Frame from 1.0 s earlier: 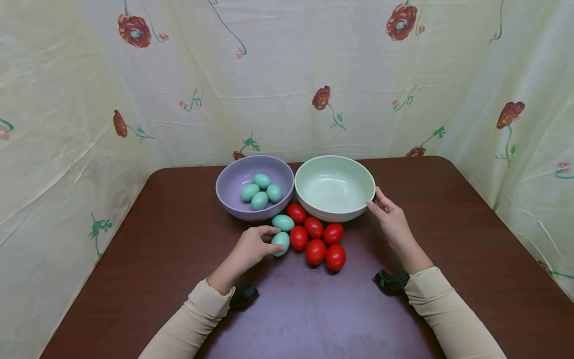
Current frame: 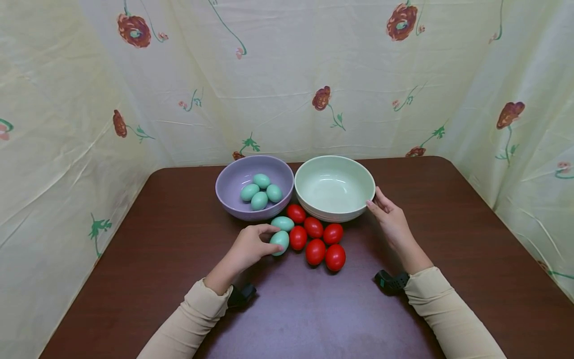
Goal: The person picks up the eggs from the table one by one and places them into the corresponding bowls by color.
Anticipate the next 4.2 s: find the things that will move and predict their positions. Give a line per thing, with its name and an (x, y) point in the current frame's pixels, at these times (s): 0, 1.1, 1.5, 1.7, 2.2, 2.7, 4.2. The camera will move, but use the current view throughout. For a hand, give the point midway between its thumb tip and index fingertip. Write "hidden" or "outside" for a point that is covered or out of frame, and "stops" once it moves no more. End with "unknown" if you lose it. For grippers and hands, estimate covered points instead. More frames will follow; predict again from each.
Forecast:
mint green egg: (280, 242) (278, 236) (276, 227) (275, 222) (267, 210) (256, 202) (244, 194)
left hand: (281, 242) (280, 235) (277, 226) (276, 221) (268, 208) (256, 200) (243, 190)

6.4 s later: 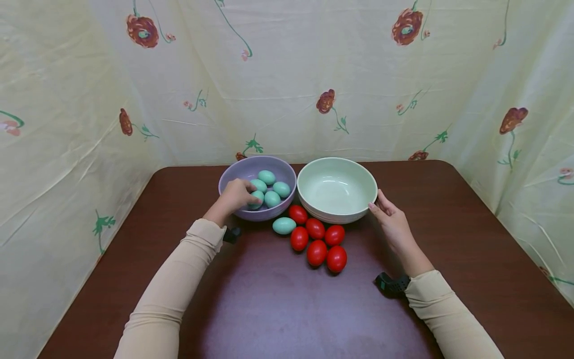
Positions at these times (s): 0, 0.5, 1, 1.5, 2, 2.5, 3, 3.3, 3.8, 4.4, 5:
left hand: (256, 197) (255, 198) (255, 183) (263, 196) (274, 211) (283, 219) (287, 222) stops

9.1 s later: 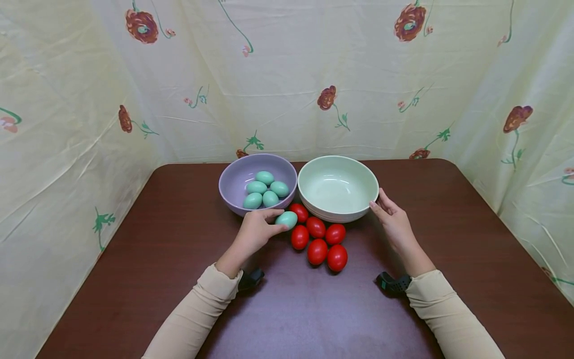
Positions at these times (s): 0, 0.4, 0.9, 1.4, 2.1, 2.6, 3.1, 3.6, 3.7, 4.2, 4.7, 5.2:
mint green egg: (286, 219) (286, 218) (284, 213) (280, 208) (265, 194) (260, 187) (255, 185) (251, 183) (251, 183) (250, 184) (247, 186) (247, 190)
left hand: (285, 221) (285, 218) (282, 214) (277, 207) (263, 192) (257, 187) (252, 183) (248, 182) (248, 182) (248, 182) (244, 184) (243, 189)

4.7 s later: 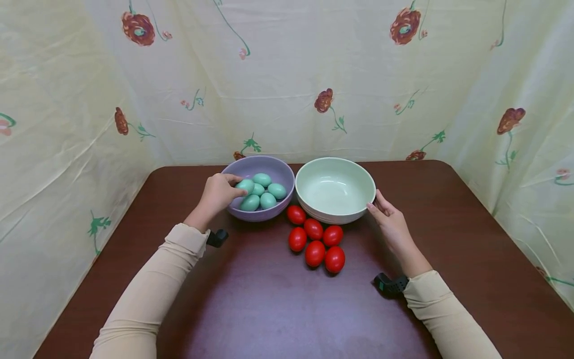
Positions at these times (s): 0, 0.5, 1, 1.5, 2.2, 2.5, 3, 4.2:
left hand: (241, 186) (240, 191) (245, 193) (248, 193) (250, 193) (250, 194) (250, 194) (249, 189)

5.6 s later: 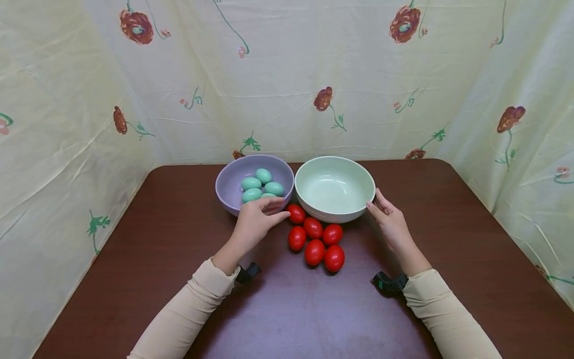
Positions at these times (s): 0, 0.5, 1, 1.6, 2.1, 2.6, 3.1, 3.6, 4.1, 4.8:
red egg: (297, 238) (297, 238) (297, 238) (297, 238) (297, 238) (297, 237) (297, 237) (296, 235) (299, 216) (318, 193)
left hand: (285, 208) (293, 218) (296, 225) (297, 229) (299, 231) (299, 233) (299, 235) (298, 233) (300, 214) (320, 190)

